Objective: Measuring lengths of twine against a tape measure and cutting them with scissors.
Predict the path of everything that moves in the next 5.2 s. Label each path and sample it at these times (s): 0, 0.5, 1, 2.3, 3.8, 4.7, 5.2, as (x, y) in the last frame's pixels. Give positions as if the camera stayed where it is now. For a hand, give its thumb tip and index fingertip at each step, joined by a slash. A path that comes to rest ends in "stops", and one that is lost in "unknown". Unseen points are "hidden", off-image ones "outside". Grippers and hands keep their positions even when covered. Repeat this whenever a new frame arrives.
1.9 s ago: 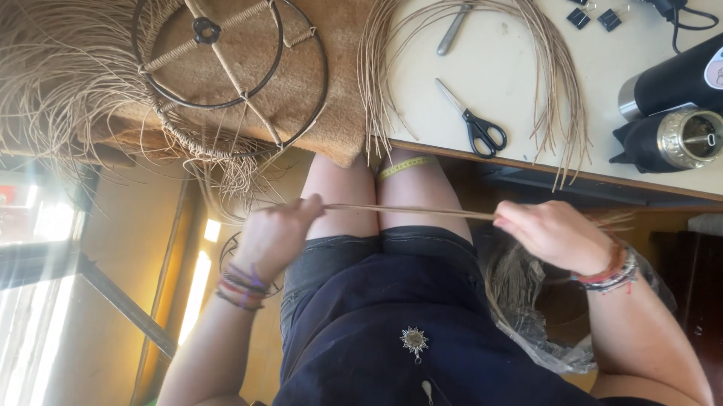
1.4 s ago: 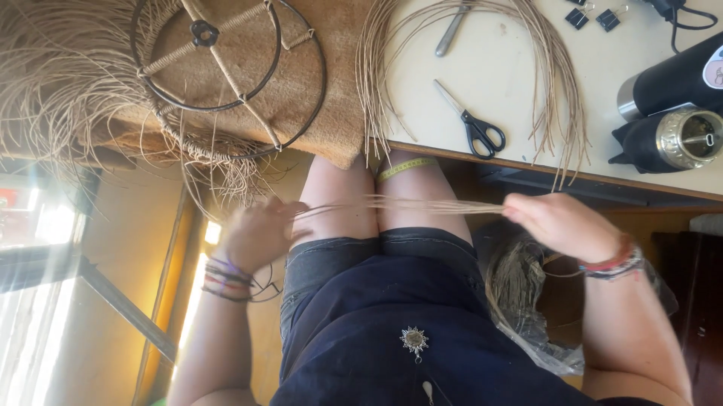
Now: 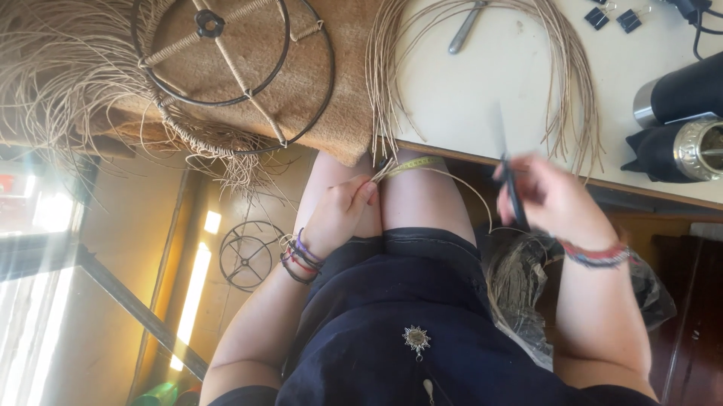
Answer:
black-handled scissors: (507, 171) (449, 206) (450, 230) (487, 122) stops
thick bundle of twine lengths: (328, 226) (353, 232) (355, 237) (344, 231) (391, 220) (365, 244) (398, 212)
long twine strand from coil: (472, 189) (506, 193) (505, 215) (476, 215) (486, 310) (488, 307) (493, 293)
left hand: (369, 187)/(372, 202) (395, 212)/(387, 241) (405, 223)/(393, 251) (405, 245)/(399, 261) (293, 151)/(313, 157) (456, 257)/(450, 214) (311, 218)/(301, 218)
right hand: (506, 204)/(497, 173) (449, 247)/(444, 220) (443, 266)/(438, 239) (484, 139)/(484, 125) (422, 240)/(424, 252) (452, 249)/(448, 244) (494, 222)/(500, 219)

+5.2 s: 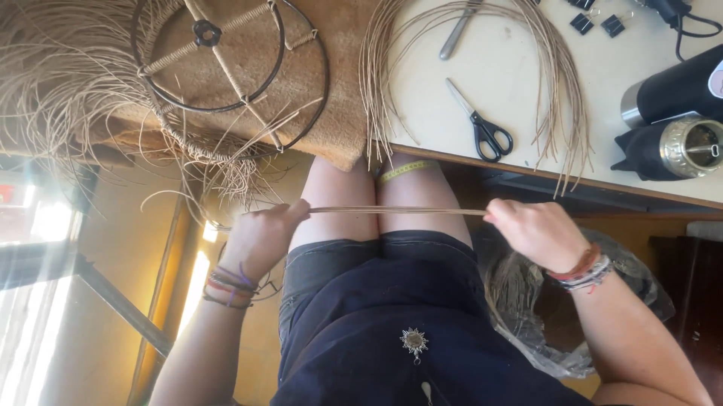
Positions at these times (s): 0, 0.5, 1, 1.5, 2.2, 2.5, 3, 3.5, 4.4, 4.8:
black-handled scissors: (478, 121) (478, 121) (478, 118) (494, 148) (433, 216) (432, 225) (502, 128) (497, 110) stops
thick bundle of twine lengths: (395, 210) (329, 232) (325, 236) (316, 230) (326, 236) (329, 227) (332, 227) (341, 225) outside outside
long twine strand from coil: (490, 288) (491, 289) (479, 192) (474, 190) (479, 207) (479, 210) (474, 218) (518, 239) hidden hidden
left hand: (309, 217)/(299, 217) (433, 255)/(420, 184) (398, 203)/(394, 212) (382, 192)/(381, 205) (402, 217)/(400, 224) (406, 236)/(408, 253) (408, 233)/(411, 250) (417, 221)/(423, 240) (379, 145)/(380, 111) (414, 25)/outside
right hand: (490, 217)/(496, 215) (450, 227)/(450, 223) (490, 145)/(497, 113) (503, 179)/(509, 147) (427, 245)/(422, 228) (437, 255)/(430, 251) (506, 156)/(518, 133) (405, 260)/(415, 254) (587, 119)/(607, 98) (533, 68)/(588, 35)

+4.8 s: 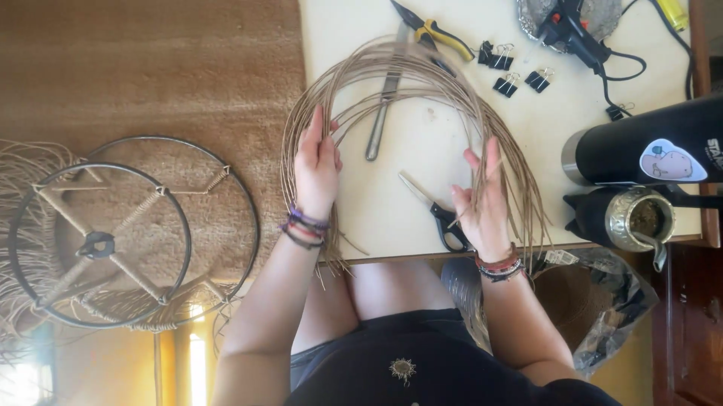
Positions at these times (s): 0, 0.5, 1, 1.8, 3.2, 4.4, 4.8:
yellow tape measure: hidden hidden hidden (386, 359) (358, 388) (311, 383) (363, 381)
thick bundle of twine lengths: (401, 62) (404, 27) (510, 253) stops
long twine strand from coil: hidden hidden hidden (471, 338) (455, 388) outside (448, 379)
left hand: (324, 140)/(316, 107) (347, 96)/(350, 65) (394, 239)/(398, 235) (378, 368)/(379, 355) (348, 376)/(349, 365) (387, 395)/(378, 384) (301, 386)/(295, 384)
right hand: (453, 177)/(500, 134) (419, 218)/(449, 146) (418, 255)/(406, 240) (386, 330)/(377, 327) (372, 377)/(367, 378) (396, 380)/(393, 380) (450, 357)/(443, 355)

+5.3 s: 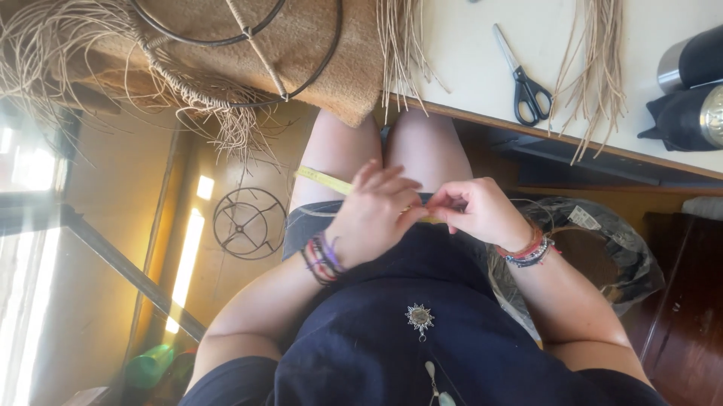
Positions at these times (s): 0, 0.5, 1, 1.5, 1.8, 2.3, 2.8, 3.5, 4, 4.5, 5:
black-handled scissors: (521, 78) (521, 78) (521, 78) (521, 78) (521, 78) (521, 78) (521, 78) (521, 91) (483, 116) (437, 201) (418, 192)
yellow tape measure: (350, 189) (415, 208) (409, 207) (406, 208) (401, 215) (441, 217) (371, 204) (404, 214) stops
long twine strand from coil: (531, 203) (478, 206) (492, 211) (498, 213) (497, 215) (475, 221) (504, 213) (500, 179) (467, 176) (482, 175) (476, 181)
left hand: (428, 212)/(413, 208) (364, 196)/(355, 193) (332, 186)/(320, 189) (317, 187)/(307, 190) (313, 198)/(302, 202) (450, 201)/(450, 193) (494, 210)/(492, 211) (427, 170)/(431, 173) (399, 169)/(403, 179) (397, 172)/(407, 182) (396, 183)/(406, 187)
right hand: (436, 215)/(432, 212) (489, 210)/(482, 206) (501, 215)/(494, 212) (512, 218)/(504, 216) (506, 220)/(499, 218) (493, 222)/(491, 223) (514, 213)/(506, 212) (535, 124)/(543, 92) (497, 140)/(505, 111) (433, 248)/(424, 210) (408, 236)/(410, 207)

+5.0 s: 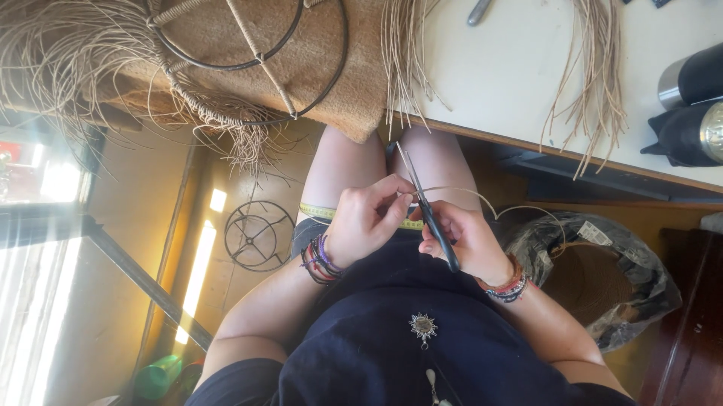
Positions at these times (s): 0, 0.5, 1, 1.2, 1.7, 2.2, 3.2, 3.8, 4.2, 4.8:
black-handled scissors: (425, 204) (430, 218) (507, 107) (511, 94) stops
long twine strand from coil: (480, 196) (506, 206) (489, 191) (476, 230) (448, 173) (429, 189) (440, 209) (464, 204) (444, 213) (452, 216)
thin bunch of twine lengths: (316, 220) (324, 214) (324, 209) (326, 208) (326, 202) (321, 210) (406, 197) (406, 201) (426, 214) (405, 216)
left hand: (403, 196)/(412, 200) (407, 219)/(405, 238) (423, 214)/(414, 229) (422, 223)/(412, 233) (421, 175)/(427, 174) (429, 181)/(430, 171) (339, 143)/(268, 121) (346, 193)/(343, 200) (443, 230)/(435, 173) (369, 218)/(356, 218)
right hand: (415, 247)/(417, 219) (429, 250)/(420, 234) (508, 135)/(522, 113) (516, 122)/(526, 103) (447, 193)/(436, 193) (426, 205)/(413, 216) (485, 220)/(478, 230) (522, 207)/(512, 215) (456, 215)/(449, 216) (479, 213)/(471, 217)

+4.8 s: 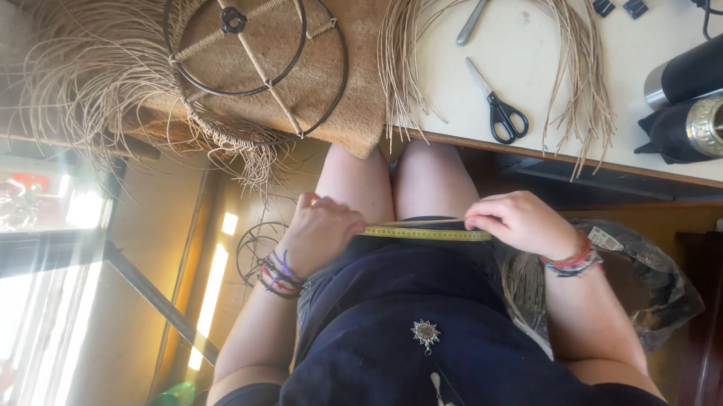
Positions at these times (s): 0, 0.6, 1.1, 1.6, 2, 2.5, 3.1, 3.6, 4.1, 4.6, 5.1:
black-handled scissors: (495, 101) (498, 104) (480, 144) (434, 217) (432, 221) (481, 139) (490, 111) stops
long twine strand from coil: (446, 221) (480, 194) (462, 190) (496, 192) (499, 189) (458, 186) (522, 193) (432, 172) (421, 193) (435, 212) (458, 238)
thin bunch of twine lengths: (401, 223) (373, 196) (361, 198) (372, 221) (375, 223) (375, 225) (382, 218) (329, 261) (326, 255) (378, 196) (361, 209)
left hand: (367, 227)/(355, 229) (386, 196)/(378, 208) (377, 193)/(375, 203) (393, 206)/(393, 217) (400, 226)/(397, 243) (398, 229)/(398, 244) (395, 220)/(399, 237) (416, 181)/(435, 176) (412, 181)/(430, 185) (323, 157)/(313, 146) (444, 199)/(451, 160)
right hand: (473, 217)/(465, 221) (503, 127)/(509, 106) (485, 175)/(491, 150) (434, 257)/(423, 226) (437, 255)/(426, 236) (485, 178)/(493, 133) (436, 206)/(422, 212) (419, 193)/(406, 204) (423, 201)/(412, 208) (471, 221)/(465, 232) (449, 212)/(440, 210)

